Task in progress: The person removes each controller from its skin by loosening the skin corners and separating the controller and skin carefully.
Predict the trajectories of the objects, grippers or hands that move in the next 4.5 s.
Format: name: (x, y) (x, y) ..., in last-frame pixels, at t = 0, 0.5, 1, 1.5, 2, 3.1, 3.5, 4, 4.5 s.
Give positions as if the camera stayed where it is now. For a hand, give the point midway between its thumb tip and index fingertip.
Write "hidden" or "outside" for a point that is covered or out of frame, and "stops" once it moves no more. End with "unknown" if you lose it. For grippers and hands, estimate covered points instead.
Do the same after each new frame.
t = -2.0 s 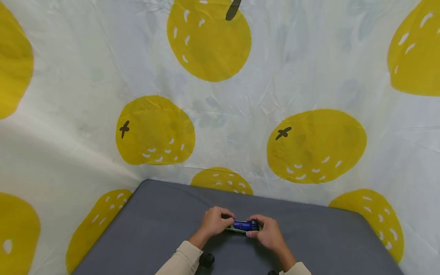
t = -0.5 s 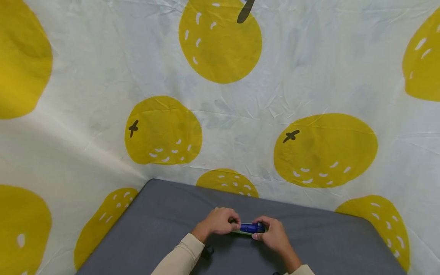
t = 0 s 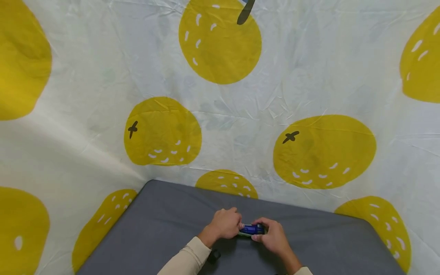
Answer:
left hand: (245, 228) (239, 222) (237, 227) (245, 231) (235, 228) (228, 228) (242, 228) (241, 226) (241, 225)

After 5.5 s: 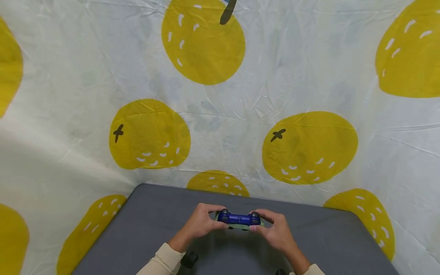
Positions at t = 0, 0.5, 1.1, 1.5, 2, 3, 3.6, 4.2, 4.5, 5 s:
blue game controller: (239, 219) (237, 220) (239, 219) (239, 220) (239, 221) (239, 224) (239, 228) stops
light green silicone controller skin: (238, 227) (236, 228) (237, 227) (238, 228) (238, 229) (239, 232) (239, 236) stops
left hand: (234, 221) (232, 220) (232, 217) (232, 217) (232, 216) (232, 220) (232, 226) (232, 227) (229, 227) (230, 231)
right hand: (254, 221) (255, 221) (256, 219) (257, 220) (258, 219) (258, 222) (256, 227) (255, 229) stops

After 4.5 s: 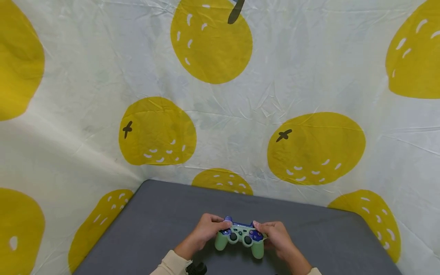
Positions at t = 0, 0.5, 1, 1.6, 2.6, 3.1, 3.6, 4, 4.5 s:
left hand: (233, 224) (233, 229) (232, 231) stops
right hand: (257, 229) (257, 230) (257, 230) (259, 241) (260, 242) (260, 243) (248, 233) stops

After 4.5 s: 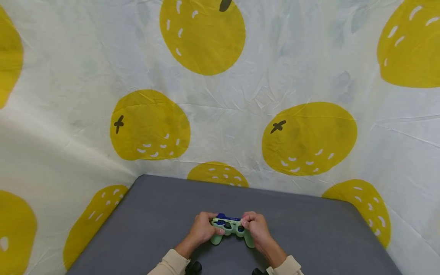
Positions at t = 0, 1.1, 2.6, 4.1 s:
blue game controller: (233, 222) (233, 220) (224, 219) (234, 222)
light green silicone controller skin: (234, 228) (232, 228) (222, 229) (233, 232)
right hand: (246, 224) (243, 229) (232, 231) (255, 241)

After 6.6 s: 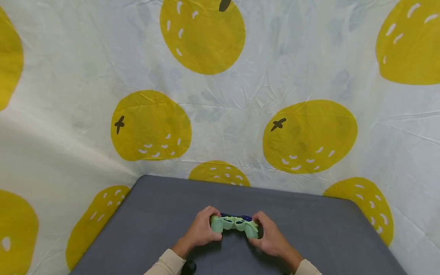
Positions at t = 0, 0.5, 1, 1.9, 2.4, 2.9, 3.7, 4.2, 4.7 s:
blue game controller: (236, 216) (235, 218) (235, 216) (235, 219) (234, 223) (232, 225) (236, 230) stops
light green silicone controller skin: (234, 223) (233, 225) (234, 225) (234, 227) (232, 232) (231, 235) (229, 241) (230, 225) (231, 227)
left hand: (225, 228) (224, 228) (225, 229) (226, 231) (224, 234) (222, 236) (221, 240) (226, 222) (227, 218)
right hand: (255, 233) (253, 236) (254, 234) (254, 236) (254, 242) (254, 243) (250, 247) (246, 225) (246, 224)

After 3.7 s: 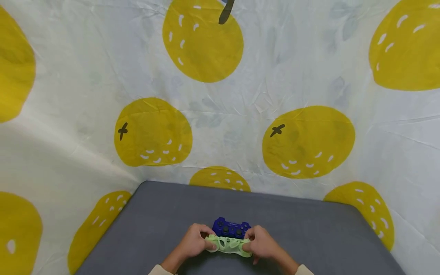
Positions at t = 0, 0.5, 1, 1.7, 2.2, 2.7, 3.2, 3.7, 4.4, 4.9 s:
light green silicone controller skin: (229, 245) (230, 228) (230, 230) (227, 229) (226, 237) (230, 230) (233, 222) (237, 219) (252, 214) (265, 213)
left hand: (221, 244) (226, 225) (227, 221) (225, 217) (227, 219) (228, 217) (224, 210) (228, 211) (243, 207) (256, 208)
right hand: (250, 251) (245, 228) (245, 226) (238, 212) (241, 218) (246, 214) (249, 212) (255, 211) (269, 206) (282, 207)

